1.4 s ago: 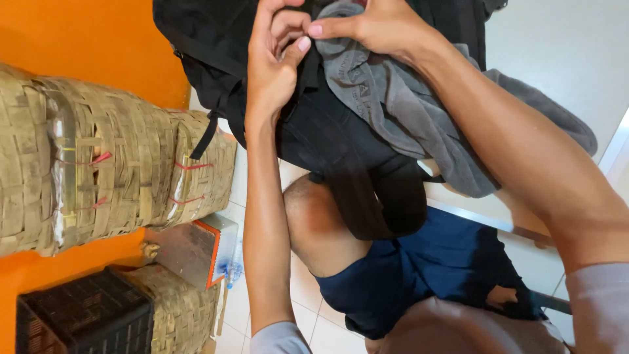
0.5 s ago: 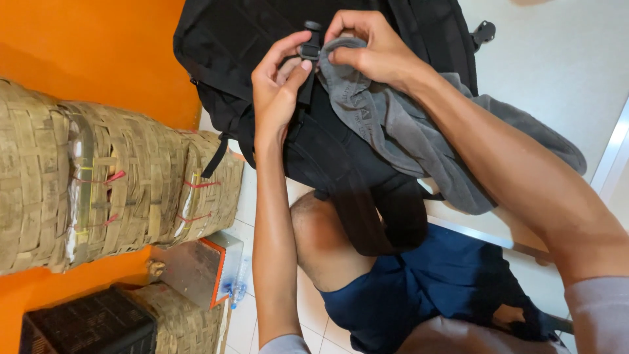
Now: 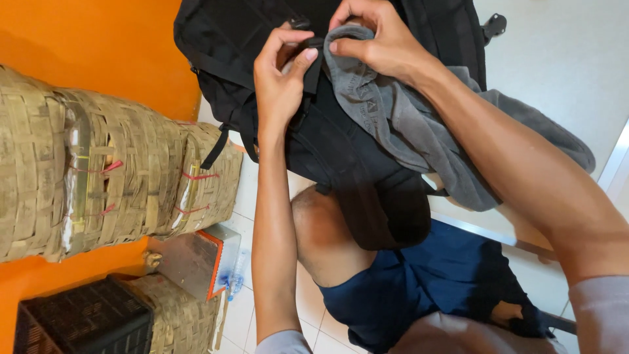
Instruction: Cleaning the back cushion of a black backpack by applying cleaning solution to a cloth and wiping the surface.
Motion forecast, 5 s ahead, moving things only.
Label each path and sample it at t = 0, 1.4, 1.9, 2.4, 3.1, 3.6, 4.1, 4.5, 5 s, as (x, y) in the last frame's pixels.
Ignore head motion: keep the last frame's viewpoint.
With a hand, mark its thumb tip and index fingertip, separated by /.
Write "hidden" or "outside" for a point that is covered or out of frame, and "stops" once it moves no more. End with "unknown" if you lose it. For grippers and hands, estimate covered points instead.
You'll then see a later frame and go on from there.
black backpack strap with buckle: (311, 47) (305, 45) (314, 53) (298, 45) (317, 57) (295, 38) (306, 42) (305, 46) (315, 48)
left hand: (314, 49)/(310, 39) (303, 39)/(299, 34) (311, 43)/(311, 30) (287, 30)/(294, 45) (311, 42)/(328, 38) (295, 40)/(277, 9) (309, 54)/(294, 10) (307, 60)/(302, 15) (323, 61)/(316, 26)
right hand: (328, 43)/(332, 39) (326, 45)/(339, 45) (335, 43)/(337, 48) (331, 36)/(335, 41) (320, 45)/(324, 35) (322, 56)/(326, 53) (373, 13)/(366, 31) (324, 50)/(326, 50) (325, 45)/(325, 43)

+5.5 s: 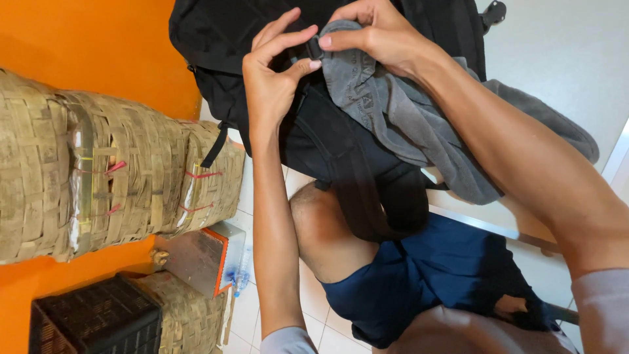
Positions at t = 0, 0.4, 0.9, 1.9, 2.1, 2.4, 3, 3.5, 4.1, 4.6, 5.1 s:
left hand: (319, 61)/(313, 30) (321, 58)/(312, 37) (335, 58)/(323, 31) (324, 68)/(321, 40) (323, 60)/(314, 37) (314, 50)/(301, 38) (317, 57)/(309, 37) (318, 53)/(307, 31) (321, 57)/(306, 45) (309, 46)/(309, 26) (314, 48)/(321, 30)
right hand: (320, 43)/(321, 42) (327, 48)/(325, 46) (335, 50)/(332, 44) (329, 52)/(331, 45) (326, 45)/(327, 43) (323, 54)/(322, 53) (322, 54)/(325, 59) (320, 51)/(322, 53) (324, 42)/(326, 45) (318, 56)/(320, 49) (325, 39)/(324, 17)

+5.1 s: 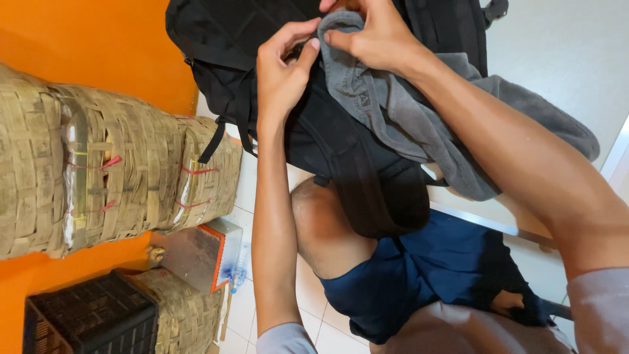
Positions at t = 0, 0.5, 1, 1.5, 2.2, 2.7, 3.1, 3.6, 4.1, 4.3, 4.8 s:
black backpack strap with buckle: (307, 44) (320, 35) (316, 34) (318, 35) (317, 34) (315, 35) (309, 39) (312, 34) stops
left hand: (315, 41)/(322, 22) (321, 40)/(325, 27) (313, 40)/(317, 29) (314, 40)/(317, 31) (316, 41)/(318, 32) (311, 41)/(314, 32) (303, 42)/(309, 26) (304, 32)/(309, 30) (310, 34)/(314, 19) (298, 29)/(316, 26) (323, 46)/(320, 16)
right hand: (326, 32)/(325, 9) (338, 33)/(320, 16) (330, 31)/(324, 19) (332, 34)/(335, 28) (329, 25)/(332, 19) (326, 31)/(329, 17) (347, 24)/(336, 7) (321, 31)/(321, 21) (322, 28)/(323, 19) (318, 37)/(321, 26) (319, 39)/(323, 29)

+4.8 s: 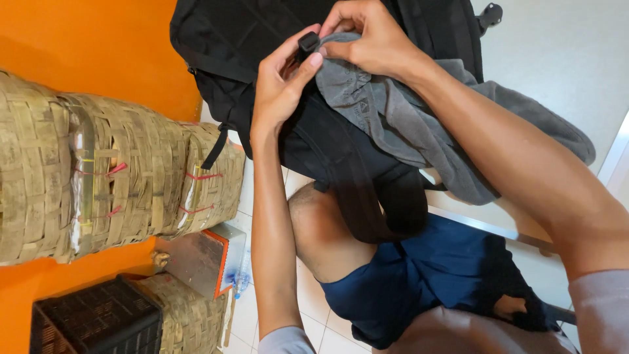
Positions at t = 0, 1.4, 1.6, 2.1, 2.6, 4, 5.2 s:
black backpack strap with buckle: (309, 43) (307, 51) (307, 47) (297, 42) (291, 35) (312, 49) (314, 51)
left hand: (320, 56)/(318, 27) (313, 60)/(310, 39) (313, 58)/(311, 34) (296, 44)/(294, 28) (291, 65)/(289, 15) (324, 59)/(322, 40) (319, 62)/(308, 70)
right hand: (317, 48)/(321, 39) (317, 54)/(318, 51) (317, 48)/(318, 44) (320, 50)/(323, 49) (335, 42)/(347, 34) (324, 48)/(336, 36) (321, 55)/(336, 41)

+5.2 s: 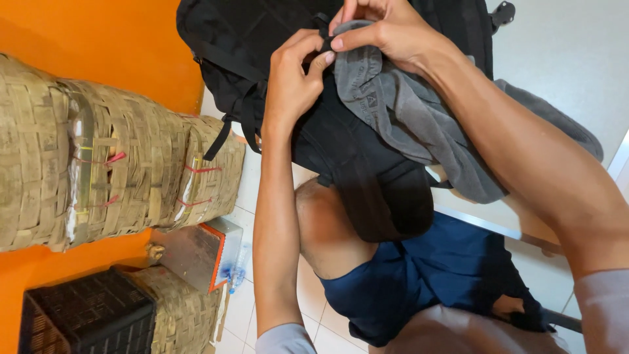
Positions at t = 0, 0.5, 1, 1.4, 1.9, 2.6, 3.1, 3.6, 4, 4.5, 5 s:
black backpack strap with buckle: (325, 42) (322, 38) (303, 30) (322, 38) (326, 48) (334, 36) (326, 34) (330, 33) (334, 31) (338, 30) (333, 29)
left hand: (329, 54)/(318, 62) (326, 42)/(326, 63) (300, 39)/(301, 57) (322, 45)/(301, 40) (323, 34)/(324, 21) (324, 34)/(336, 29) (324, 42)/(338, 24) (328, 35)/(343, 25) (329, 37)/(342, 26) (336, 33)/(346, 25) (328, 31)/(341, 18)
right hand: (331, 47)/(348, 33) (336, 23)/outside (337, 25)/outside (339, 24)/(338, 10) (335, 29)/(336, 19) (346, 29)/(342, 20) (346, 22)/(353, 7) (337, 32)/(340, 20) (338, 33)/(340, 21) (353, 29)/(346, 22) (344, 29)/(344, 17)

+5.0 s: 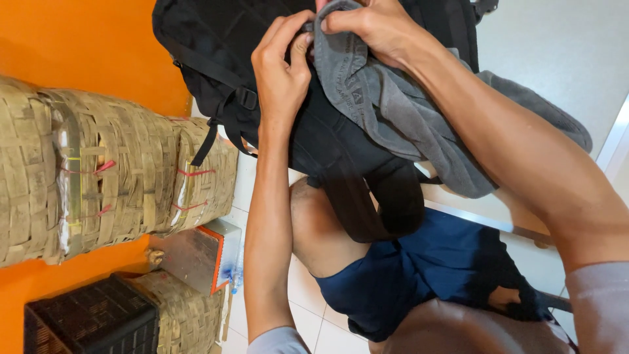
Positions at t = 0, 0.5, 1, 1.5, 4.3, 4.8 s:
black backpack strap with buckle: (309, 28) (302, 24) (295, 21) (288, 18) (309, 34) (300, 29)
left hand: (304, 30)/(316, 16) (298, 36)/(315, 14) (295, 41)/(315, 18) (279, 27)/(274, 2) (312, 36)/(316, 29) (298, 31)/(309, 18)
right hand: (322, 27)/(320, 14) (314, 28)/(317, 21) (311, 34)/(314, 19) (329, 30)/(327, 22) (329, 13)/(342, 17) unknown

